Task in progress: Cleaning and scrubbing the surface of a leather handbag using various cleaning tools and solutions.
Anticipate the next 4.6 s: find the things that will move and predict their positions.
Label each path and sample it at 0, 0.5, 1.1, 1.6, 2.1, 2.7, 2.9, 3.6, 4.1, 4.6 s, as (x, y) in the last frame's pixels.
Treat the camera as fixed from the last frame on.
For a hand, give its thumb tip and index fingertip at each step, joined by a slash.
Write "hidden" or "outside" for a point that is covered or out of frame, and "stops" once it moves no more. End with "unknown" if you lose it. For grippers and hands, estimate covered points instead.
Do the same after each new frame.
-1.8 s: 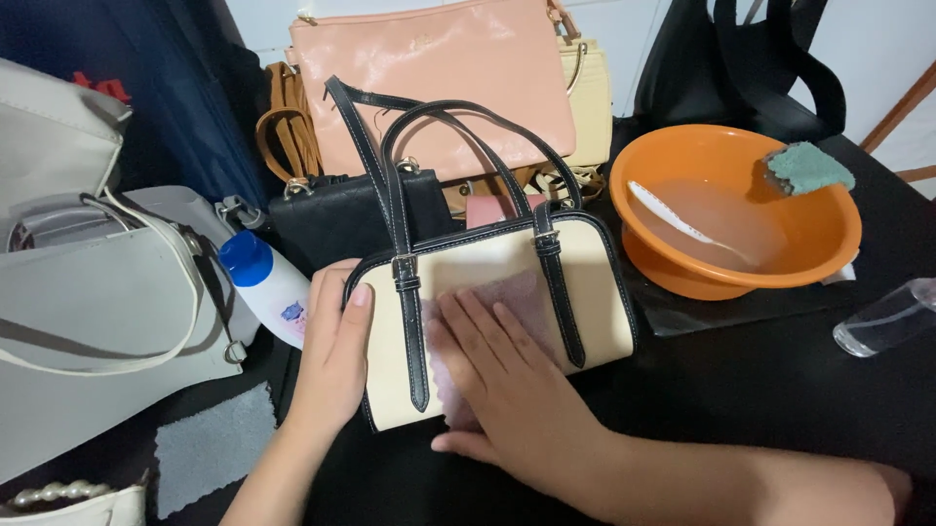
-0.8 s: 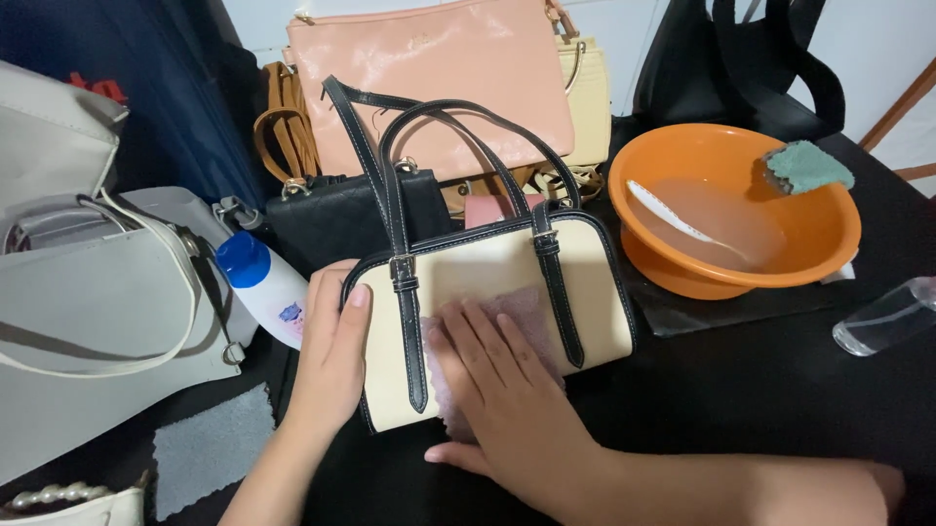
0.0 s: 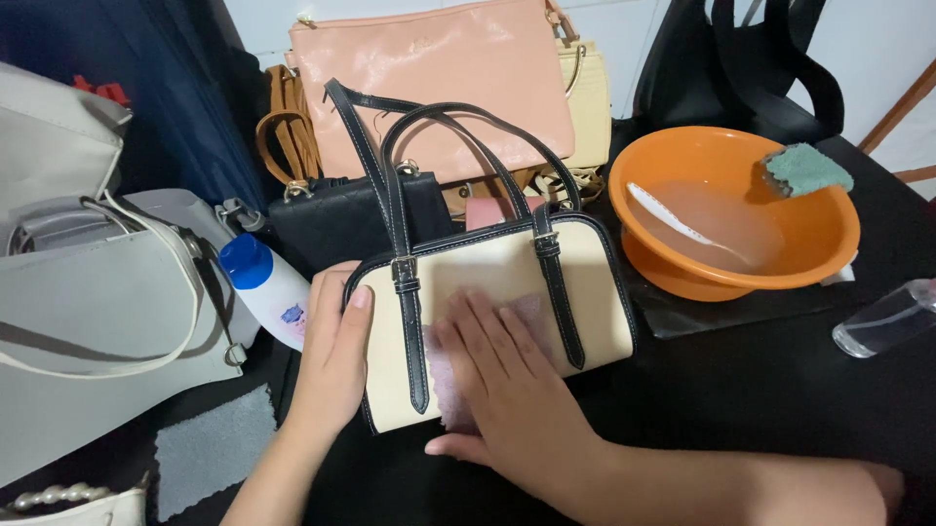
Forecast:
pink and grey cleaning cloth: (493, 359) (494, 366) (493, 370) (497, 381) (498, 386) (495, 398) (499, 396) (495, 426) (487, 445) (467, 440)
right hand: (426, 455)/(442, 323) (451, 465)/(441, 340) (427, 457)/(441, 324) (432, 484)/(438, 342) (442, 502)/(441, 356) (505, 422)/(438, 362) (501, 365)/(491, 343) (509, 412)/(502, 428) (472, 473)/(514, 456) (511, 461)/(498, 454)

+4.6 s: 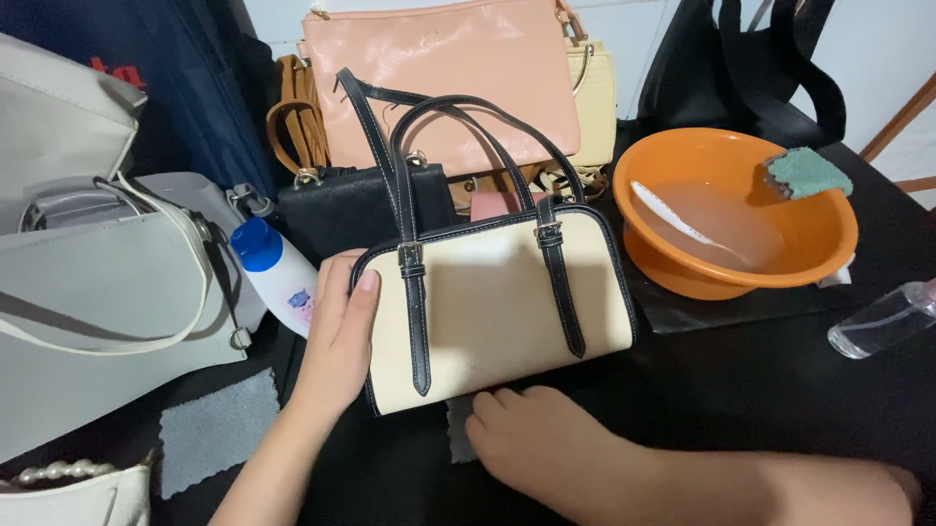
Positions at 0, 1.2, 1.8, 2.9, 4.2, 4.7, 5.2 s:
pink and grey cleaning cloth: (468, 428) (571, 277) (472, 226) (440, 370) (610, 216) (577, 242) (612, 261)
left hand: (369, 274)/(388, 261) (362, 273)/(383, 275) (361, 276)/(384, 261) (351, 279)/(383, 265) (413, 307)/(378, 260) stops
right hand: (511, 450)/(499, 443) (594, 295)/(594, 285) (503, 235)/(502, 213) (398, 405)/(383, 384) (595, 214)/(578, 204) (578, 247)/(545, 259) (572, 248)/(529, 250)

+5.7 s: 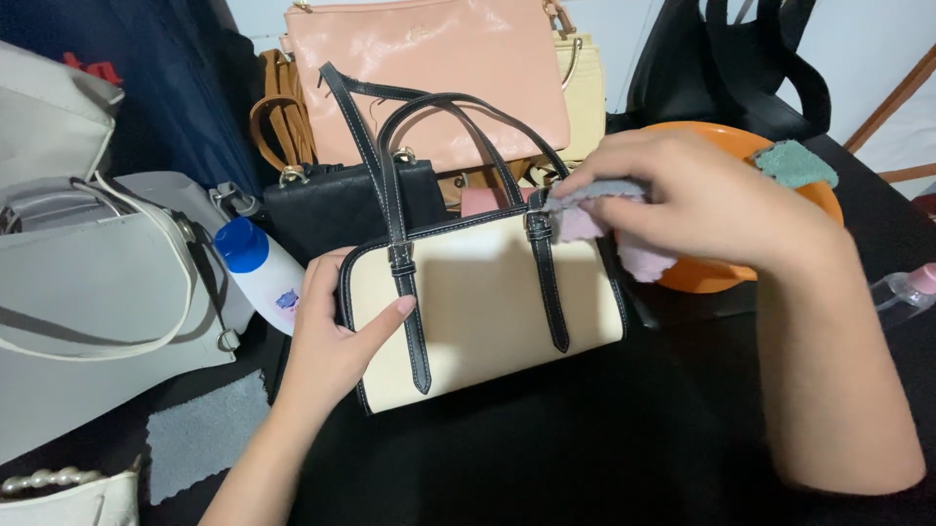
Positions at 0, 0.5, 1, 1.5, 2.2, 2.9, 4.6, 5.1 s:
pink and grey cleaning cloth: (605, 221) (580, 215) (558, 226) (583, 226) (587, 231) (458, 239) hidden hidden
left hand: (405, 301)/(372, 253) (404, 298)/(372, 253) (403, 298)/(372, 252) (404, 299)/(372, 255) (405, 299)/(373, 253) (413, 307)/(371, 254) (374, 281)/(369, 265) (379, 284)/(369, 264)
right hand: (599, 201)/(559, 202) (577, 215)/(579, 210) (566, 235)/(533, 234) (572, 236)/(542, 238) (563, 238)/(529, 238) (455, 248)/(438, 202) (374, 181)/(345, 173) unknown

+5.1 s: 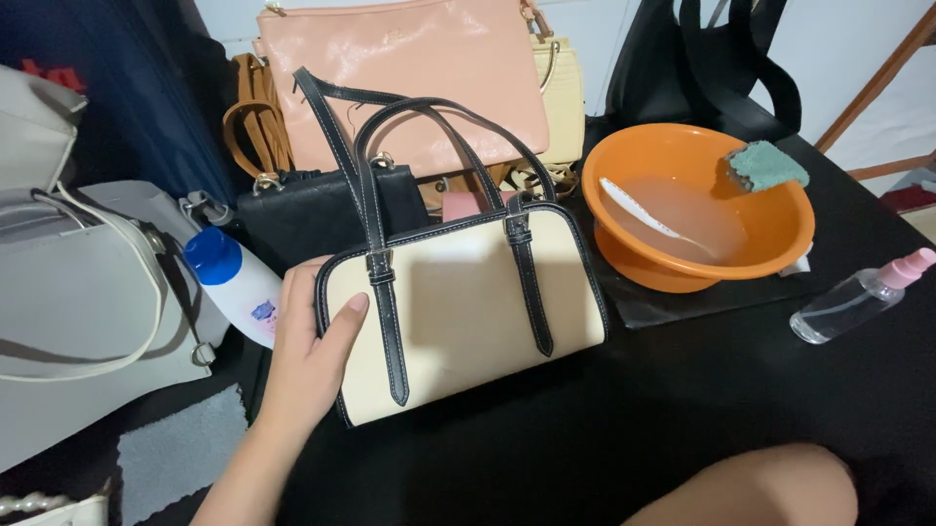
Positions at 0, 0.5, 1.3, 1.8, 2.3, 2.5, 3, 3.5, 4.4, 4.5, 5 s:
green cleaning cloth: (766, 167) (766, 167) (766, 167) (766, 167) (758, 168) (758, 159) (668, 208) (675, 226) (714, 165) (713, 163) (710, 152)
left hand: (359, 298)/(349, 278) (371, 312)/(347, 279) stops

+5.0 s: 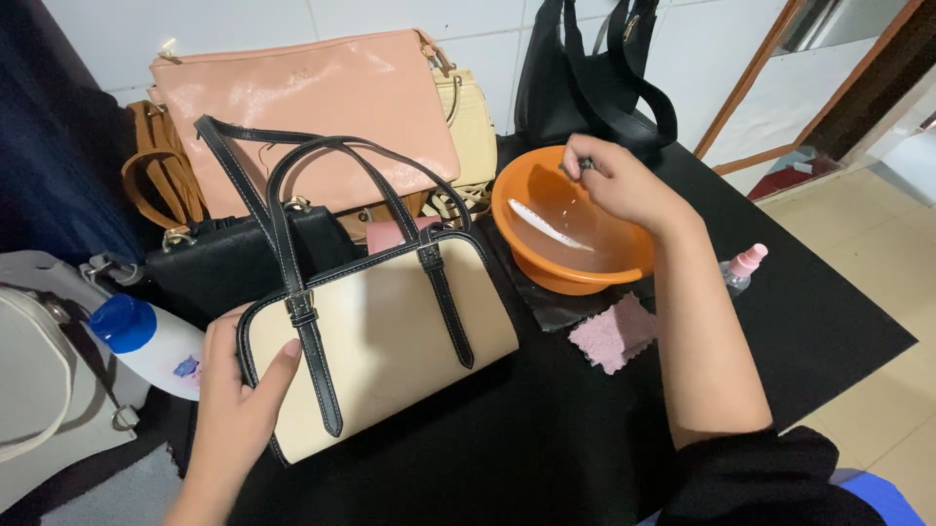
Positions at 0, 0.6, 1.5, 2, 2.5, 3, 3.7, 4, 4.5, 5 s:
green cleaning cloth: (588, 164) hidden hidden (589, 161) hidden hidden (614, 159) hidden hidden hidden
right hand: (597, 179)/(574, 179) (616, 105)/(625, 165) (613, 101)/(595, 159) (573, 158)/(563, 135) (587, 115)/(612, 159) (605, 102)/(616, 161) (602, 114)/(613, 136) (590, 126)/(624, 165) (595, 121)/(635, 157) (580, 120)/(613, 174)

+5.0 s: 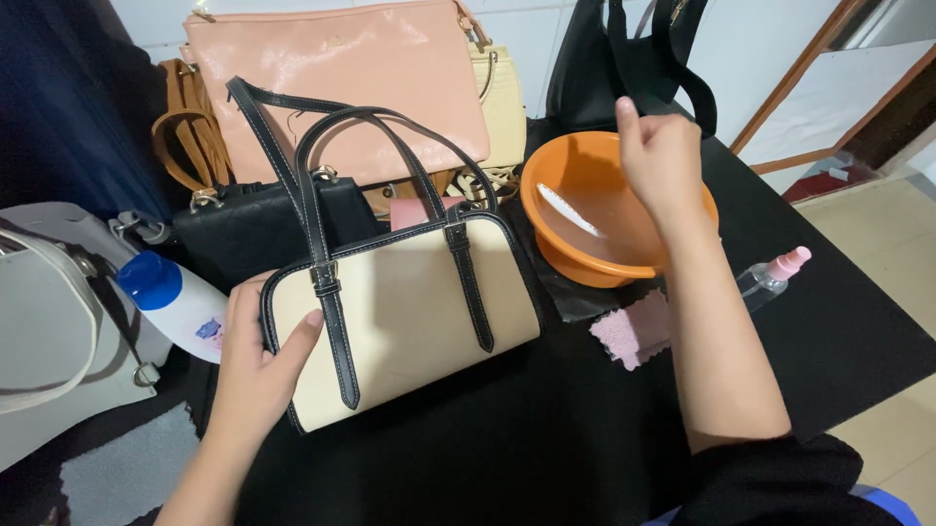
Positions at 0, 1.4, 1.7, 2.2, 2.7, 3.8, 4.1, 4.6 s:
green cleaning cloth: hidden (619, 133) (618, 173) (458, 201) (376, 266) (360, 291) (381, 374) (303, 327)
left hand: (313, 314)/(295, 278) (315, 315)/(294, 282) (315, 314)/(294, 279) (284, 302)/(297, 280) (280, 303)/(301, 298) (280, 302)/(300, 297) (281, 305)/(302, 291) (245, 312)/(299, 298)
right hand: (621, 104)/(651, 162) (609, 160)/(609, 93) (591, 175)/(595, 157) (446, 221)/(461, 186) (383, 272)/(368, 253) (376, 322)/(351, 320) (439, 379)/(391, 406) (321, 356)/(299, 363)

